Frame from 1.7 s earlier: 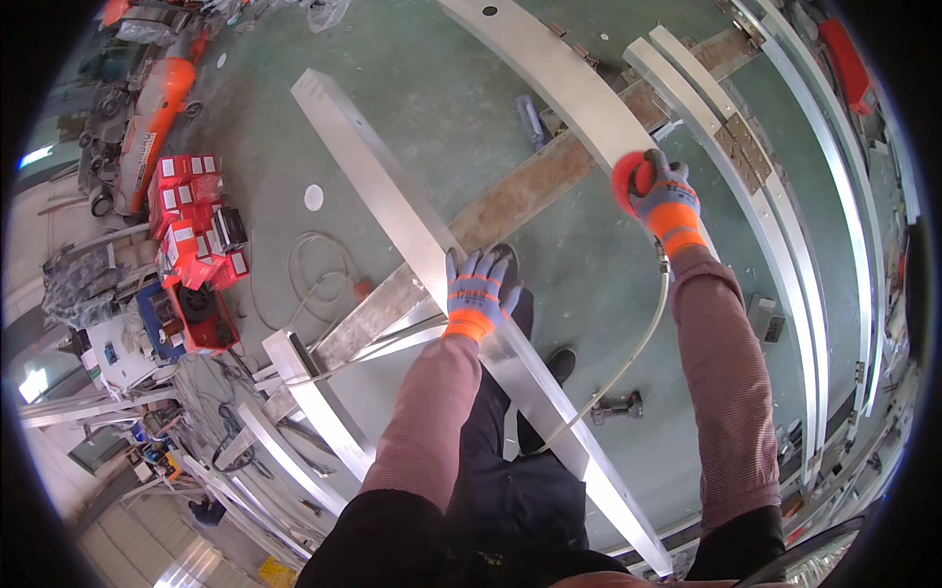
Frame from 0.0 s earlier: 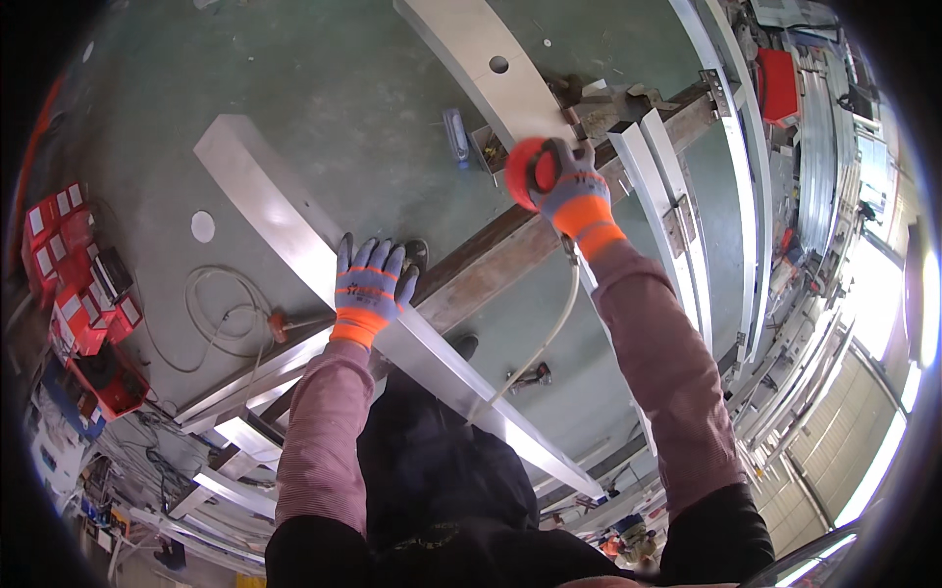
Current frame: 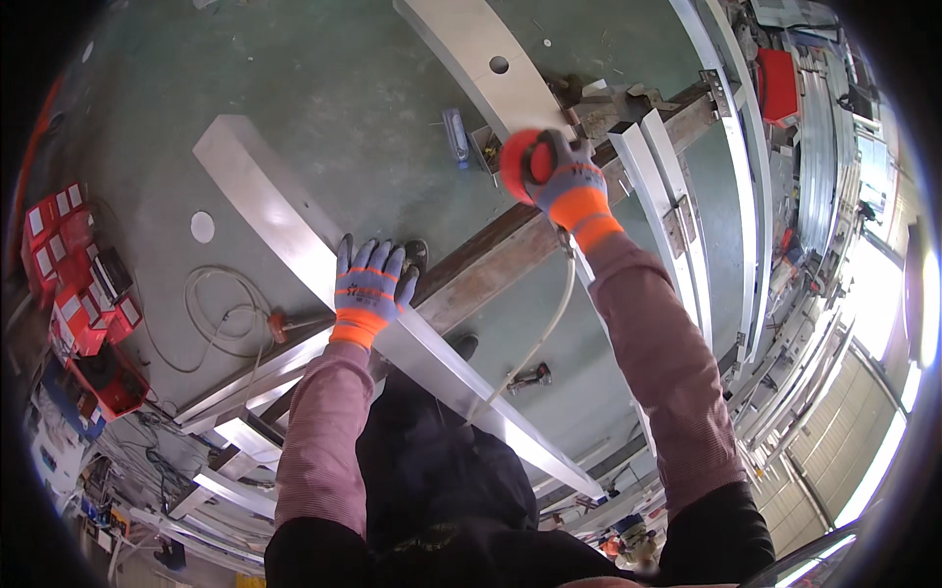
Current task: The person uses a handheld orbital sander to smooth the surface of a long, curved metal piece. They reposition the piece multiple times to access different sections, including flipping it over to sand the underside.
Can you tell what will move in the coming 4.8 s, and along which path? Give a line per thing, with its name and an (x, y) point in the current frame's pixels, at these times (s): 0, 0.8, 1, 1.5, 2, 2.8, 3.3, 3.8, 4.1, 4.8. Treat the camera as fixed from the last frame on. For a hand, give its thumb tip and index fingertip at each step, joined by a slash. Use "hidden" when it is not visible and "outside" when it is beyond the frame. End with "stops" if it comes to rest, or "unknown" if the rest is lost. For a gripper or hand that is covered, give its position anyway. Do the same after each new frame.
red orbital sander with air hose: (530, 165) (490, 80) (464, 29) (468, 9) (479, 14) (452, 8) (559, 220) (616, 381) (609, 440) (630, 376)
long curved aluminium beam: (584, 268) (584, 268) (584, 268) (584, 268) (584, 268) (584, 268) (584, 268) (634, 326) (633, 338) (610, 300)
left hand: (408, 275)/(398, 252) (411, 275)/(397, 254) (415, 278)/(401, 255) (417, 285)/(404, 260) (417, 288)/(406, 260) (414, 280)/(400, 257) (391, 262)/(384, 237) (580, 304)/(626, 281) (591, 301)/(630, 272) (614, 301)/(613, 272)
right hand: (526, 180)/(546, 134) (489, 101)/(508, 56) (465, 40)/(486, 2) (463, 12)/outside (473, 20)/outside (454, 19)/outside (552, 241)/(570, 199) (613, 384)/(632, 380) (610, 439)/(626, 442) (625, 381)/(647, 369)

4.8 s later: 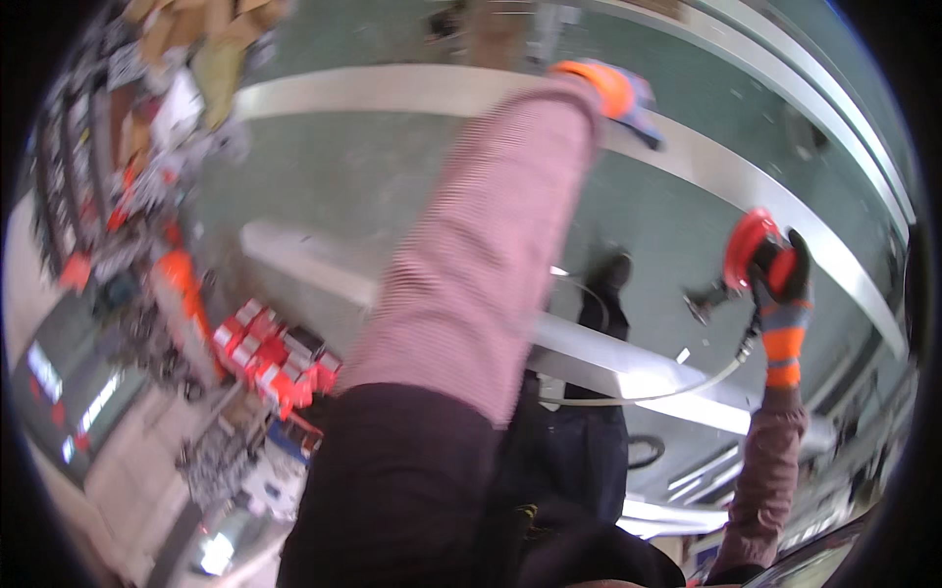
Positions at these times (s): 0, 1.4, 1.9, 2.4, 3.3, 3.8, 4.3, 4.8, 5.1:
red orbital sander with air hose: (761, 256) (425, 101) (340, 78) (287, 84) (646, 115) (816, 255) (792, 342) (780, 397) (775, 379)
long curved aluminium beam: (670, 150) (605, 81) (605, 81) (605, 81) (605, 81) (651, 126) (234, 38) (613, 187) (600, 199)
left hand: (654, 146)/(644, 110) (375, 253)/(359, 242) (377, 253)/(358, 242) (382, 255)/(364, 243) (368, 246)/(355, 232) (486, 133)/(496, 70) (486, 63)/outside (477, 211)/(490, 150) (487, 180)/(474, 123)
right hand: (754, 268)/(785, 233) (432, 116)/(403, 68) (341, 89)/(321, 53) (266, 88)/(255, 70) (644, 132)/(654, 76) (803, 262)/(826, 246) (789, 350)/(812, 341) (776, 405)/(797, 394) (770, 391)/(793, 379)

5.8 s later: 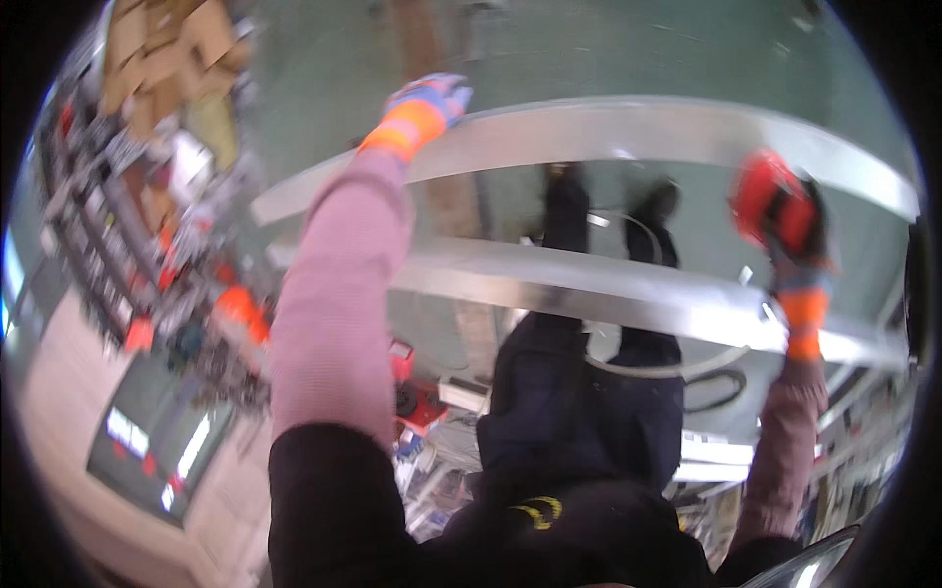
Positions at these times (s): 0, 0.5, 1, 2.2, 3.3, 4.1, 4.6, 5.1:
red orbital sander with air hose: (774, 206) (825, 145) (890, 172) hidden hidden hidden hidden hidden
left hand: (462, 101)/(450, 79) (744, 124)/(737, 76) (758, 155)/(772, 94) (756, 148)/(761, 79) unknown
right hand: (772, 224)/(799, 185) (820, 164)/(841, 129) unknown

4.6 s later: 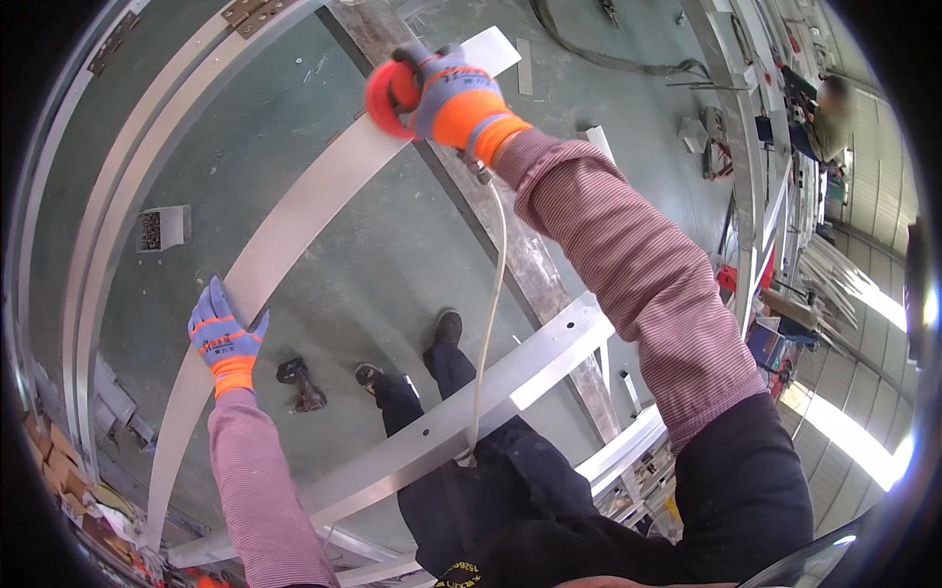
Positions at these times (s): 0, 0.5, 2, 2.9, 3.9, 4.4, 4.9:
red orbital sander with air hose: (397, 97) (531, 70) (512, 46) (615, 342) (471, 433) (488, 402) (595, 339)
long curved aluminium beam: (434, 437) (434, 437) (434, 437) (434, 437) (402, 450) (411, 436) (415, 432)
left hand: (259, 311)/(214, 274) (263, 306)/(218, 269) (264, 303)/(220, 266) (236, 279)/(195, 248) (409, 462)/(379, 435) stops
right hand: (413, 106)/(418, 52) (526, 66)/(544, 35) (509, 44)/(532, 17) (604, 347)/(631, 325) (478, 453)/(462, 434) (496, 412)/(491, 395) (584, 353)/(607, 320)

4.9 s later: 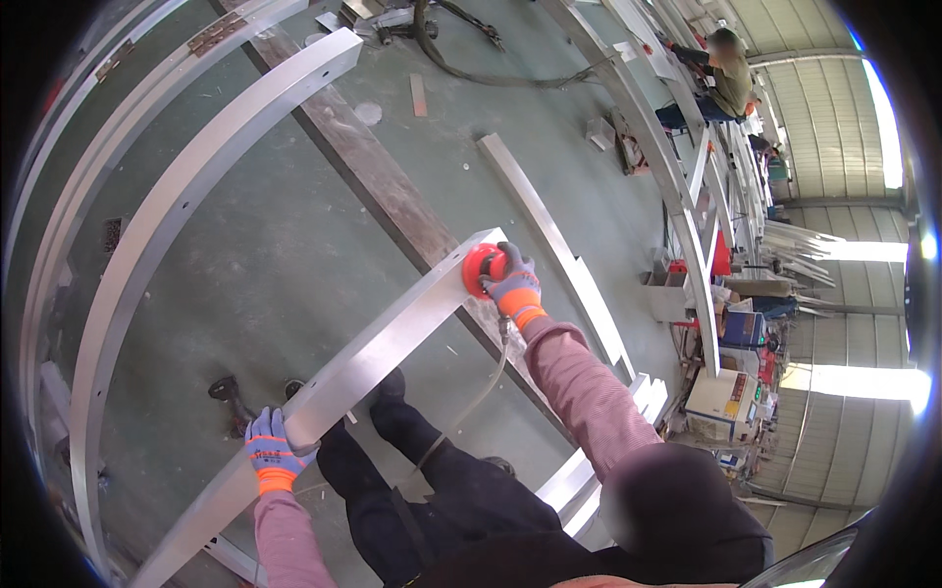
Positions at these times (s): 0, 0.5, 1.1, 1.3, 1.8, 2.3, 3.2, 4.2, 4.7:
red orbital sander with air hose: (487, 269) (382, 361) (506, 264) (505, 261) (511, 248) (523, 257) (514, 254) (460, 294) (324, 412)
long curved aluminium beam: (316, 409) (315, 411) (307, 417) (305, 419) (305, 416) (304, 414) (304, 416) (318, 390) (246, 420)
left hand: (313, 448)/(277, 409) (313, 449)/(277, 410) (307, 450)/(273, 408) (305, 451)/(273, 411) (306, 448)/(273, 409) (306, 447)/(272, 409) (306, 448)/(274, 408) (320, 437)/(282, 397) (313, 484)/(264, 473)
right hand: (479, 285)/(495, 247) (396, 390)/(369, 357) (503, 275)/(519, 242) (501, 269)/(518, 236) (506, 259)/(523, 229) (519, 263)/(534, 236) (508, 264)/(524, 233) (453, 310)/(461, 269) (335, 423)/(309, 391)

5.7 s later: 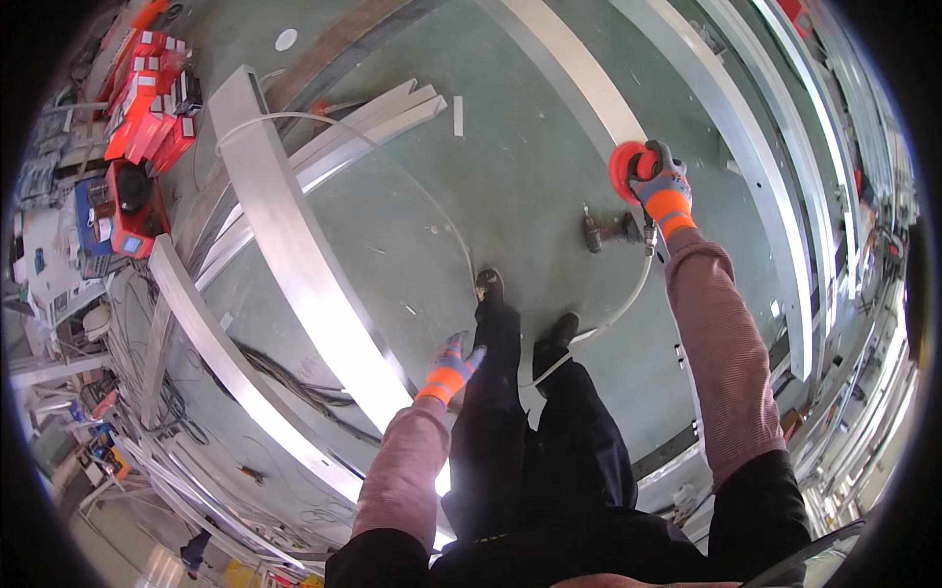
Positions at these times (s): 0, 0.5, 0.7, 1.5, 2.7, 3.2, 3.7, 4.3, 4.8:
red orbital sander with air hose: (636, 171) (606, 104) (595, 77) outside outside outside outside outside outside
left hand: (487, 352)/(468, 333) (467, 336)/(445, 324) (520, 293)/(497, 283) (482, 183)/(463, 183) (456, 16)/(443, 34) outside outside (444, 31)/(433, 46) (360, 142)/(352, 142)
right hand: (639, 183)/(656, 147) (607, 121)/(616, 81) (593, 90)/(598, 52) outside outside outside outside outside (522, 6)/outside

